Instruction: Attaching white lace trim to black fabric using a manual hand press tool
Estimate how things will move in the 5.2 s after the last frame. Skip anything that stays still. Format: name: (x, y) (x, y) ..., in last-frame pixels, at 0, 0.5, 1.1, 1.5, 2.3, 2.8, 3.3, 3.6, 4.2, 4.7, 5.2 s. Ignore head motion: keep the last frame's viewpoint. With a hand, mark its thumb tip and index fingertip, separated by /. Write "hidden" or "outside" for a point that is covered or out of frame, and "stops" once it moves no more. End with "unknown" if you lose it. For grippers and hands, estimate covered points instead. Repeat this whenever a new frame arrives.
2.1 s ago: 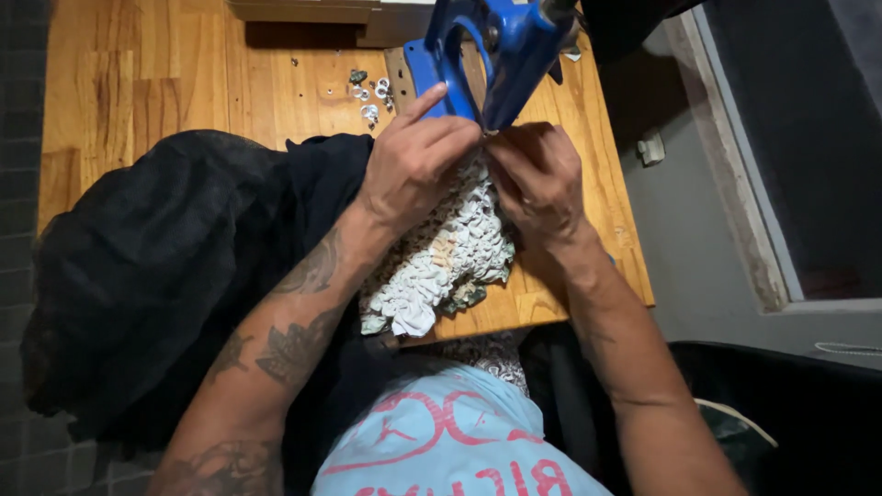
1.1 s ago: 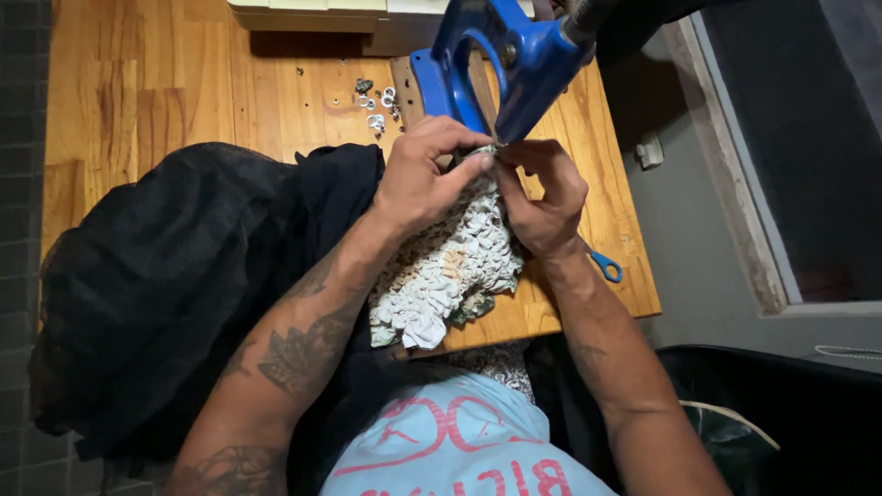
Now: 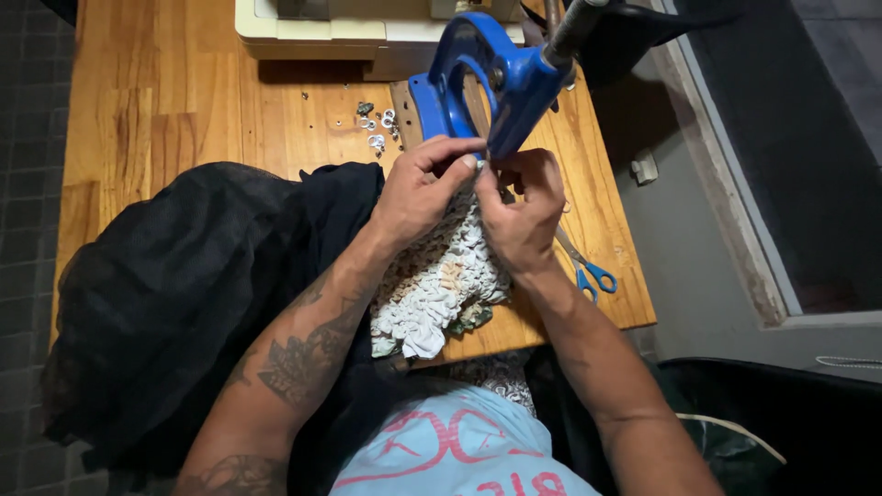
left hand: (474, 161)/(486, 144) (477, 173)/(491, 157) (481, 175)/(490, 159) (489, 169)/(487, 153) (484, 164)/(483, 159) (487, 173)/(488, 152) (480, 169)/(485, 163) (478, 173)/(483, 155) (481, 171)/(484, 153) (479, 171)/(484, 153) (483, 169)/(487, 161)
right hand: (483, 161)/(495, 168) (485, 167)/(490, 170) (491, 177)/(484, 174) (487, 172)/(498, 166) (495, 177)/(484, 173) (493, 175)/(499, 172) (455, 380)/(465, 377) (443, 400)/(423, 439) (381, 383)/(377, 429) (323, 429)/(359, 463) (576, 354)/(625, 341)

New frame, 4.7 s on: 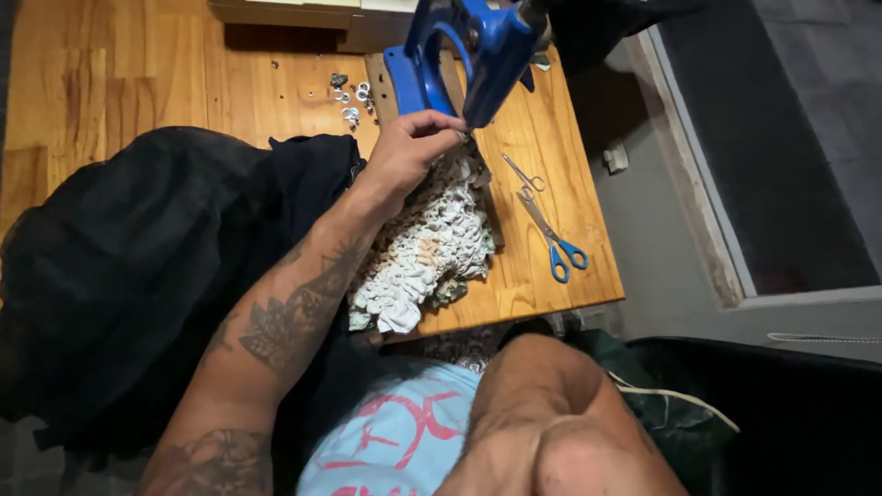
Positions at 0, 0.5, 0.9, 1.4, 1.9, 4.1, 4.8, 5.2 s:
metal lever of the blue hand press: hidden hidden hidden hidden hidden outside (627, 15) (630, 20)
left hand: (463, 142)/(468, 123) (466, 139)/(470, 132) (468, 137)/(470, 120) (470, 148)/(469, 120) (472, 153)/(468, 113) (467, 144)/(466, 129) (464, 171)/(451, 143) (465, 151)/(456, 130)
right hand: (309, 364)/(347, 394) (566, 286)/(613, 274) (469, 146)/(476, 138) (472, 140)/(477, 134) (492, 140)/(472, 133) outside outside outside

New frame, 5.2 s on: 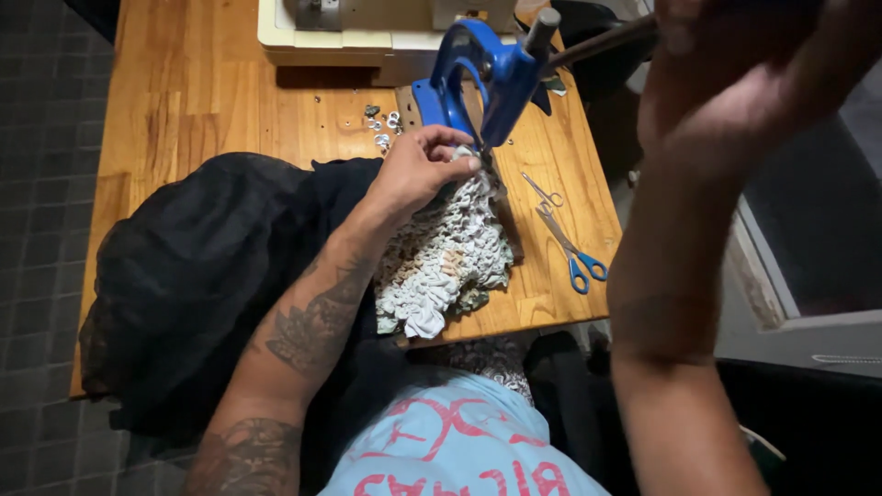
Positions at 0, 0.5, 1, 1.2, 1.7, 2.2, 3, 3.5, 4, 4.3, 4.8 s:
white lace piece with green edge: (444, 254) (448, 254) (450, 253) (449, 253) (450, 253) (447, 254) (450, 248) (456, 258) (463, 279) (468, 272) (490, 322)
black sheer fabric: (220, 276) (220, 276) (220, 276) (220, 276) (220, 276) (220, 276) (220, 276) (220, 276) (220, 276) (220, 276) (241, 294)
metal lever of the blue hand press: (613, 40) (643, 63) (671, 101) (663, 104) outside outside hidden hidden hidden hidden hidden
left hand: (480, 164)/(472, 146) (482, 166)/(479, 150) (485, 166)/(481, 153) (485, 166)/(482, 153) (486, 167)/(482, 153) (487, 169)/(485, 155) (455, 215)/(441, 173) (415, 213)/(422, 198) (424, 234)/(434, 223) (431, 222)/(438, 216) (458, 242)/(473, 233)
right hand: (837, 12)/outside outside/(793, 94) (849, 173)/(754, 180) (846, 172)/(757, 176) outside outside (476, 182)/(491, 157) (541, 222)/(544, 213) (538, 257)/(544, 244) (557, 241)/(555, 237) (578, 285)/(572, 272)

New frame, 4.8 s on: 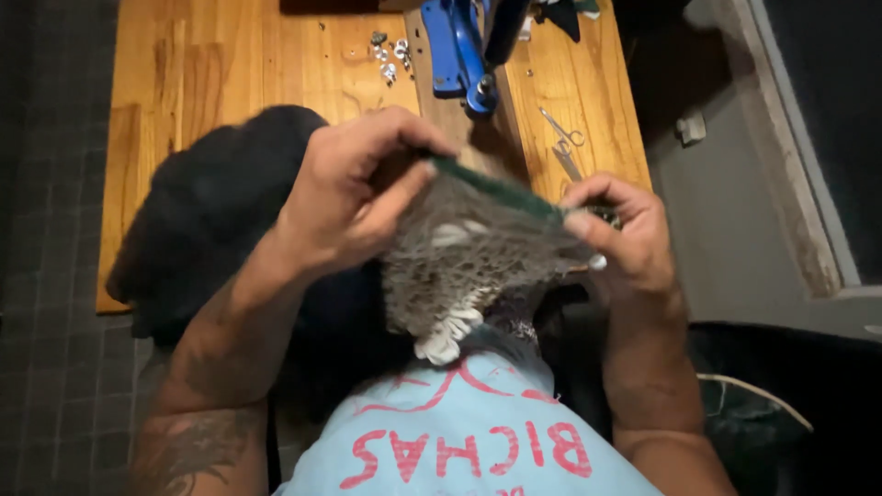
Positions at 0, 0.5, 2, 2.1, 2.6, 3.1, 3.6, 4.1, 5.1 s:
white lace piece with green edge: (469, 255) (482, 260) (489, 258) (489, 258) (487, 253) (493, 261) (415, 224) (399, 229) (402, 251)
black sheer fabric: (227, 220) (246, 219) (269, 206) (269, 206) (269, 206) (269, 206) (194, 185) (195, 200) (195, 200)
left hand: (429, 162)/(445, 152) (447, 192)/(462, 187) (532, 209)/(530, 176) (529, 209)/(533, 175) (527, 179)/(524, 172) (501, 144)/(495, 140) (437, 133)/(440, 116) (422, 156)/(428, 147) (437, 192)/(432, 194)
right hand: (572, 221)/(569, 209) (561, 192)/(560, 184) (591, 181)/(576, 180) (592, 181)/(577, 182) (589, 179)/(569, 178) (535, 156)/(537, 154) (470, 145)/(465, 141) (472, 158)/(466, 156) (394, 59)/(396, 64)

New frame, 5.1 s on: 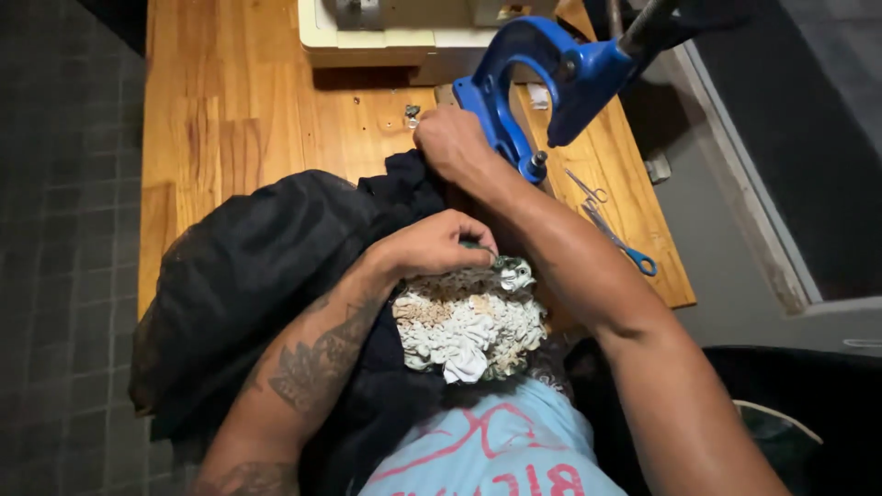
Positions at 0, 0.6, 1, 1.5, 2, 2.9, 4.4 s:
small metal eyelet: hidden hidden (552, 173) (541, 157) stops
right hand: (426, 131)/(428, 135) (457, 182)/(453, 169) (551, 178)/(558, 166) (536, 160)/(550, 150) (533, 163)/(543, 149) (539, 161)/(549, 154) (539, 165)/(550, 155)

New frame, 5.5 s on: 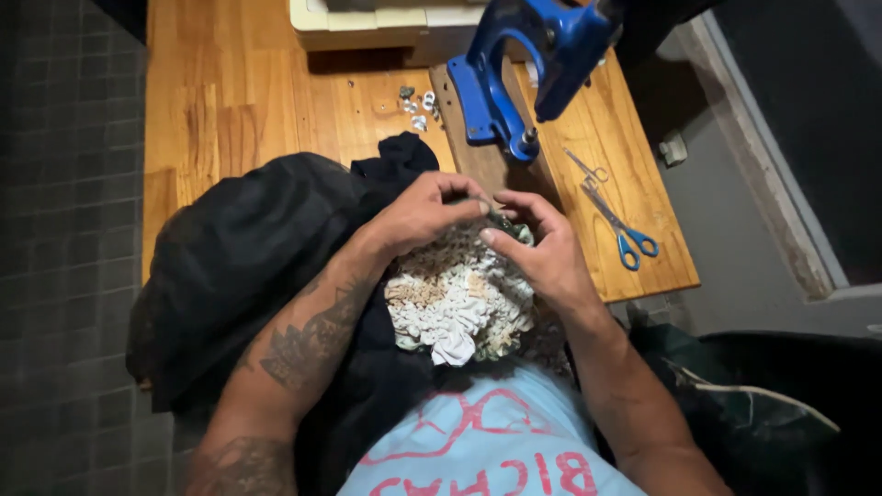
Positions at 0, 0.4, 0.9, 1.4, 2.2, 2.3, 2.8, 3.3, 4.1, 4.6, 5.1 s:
white lace piece with green edge: (458, 292) (478, 278) (505, 246) (511, 229) (502, 230) (501, 231) (501, 233) (497, 235) (507, 236) stops
left hand: (491, 208)/(492, 207) (512, 191)/(509, 183) (534, 161)/(528, 157) (531, 136)/(521, 136) (516, 136)/(506, 135) (516, 138)/(505, 136) (520, 140)/(509, 133) (516, 136)/(508, 134) (526, 138)/(531, 117) (534, 138)/(536, 117) (528, 132)/(530, 126)
right hand: (481, 236)/(498, 191) (524, 231)/(530, 202) (571, 170)/(569, 163) (573, 137)/(569, 139) (563, 133)/(555, 136) (563, 132)/(555, 135) (544, 139)/(543, 141) (546, 136)/(541, 136) (538, 136)/(538, 125) (542, 134)/(549, 122) (546, 135)/(549, 126)

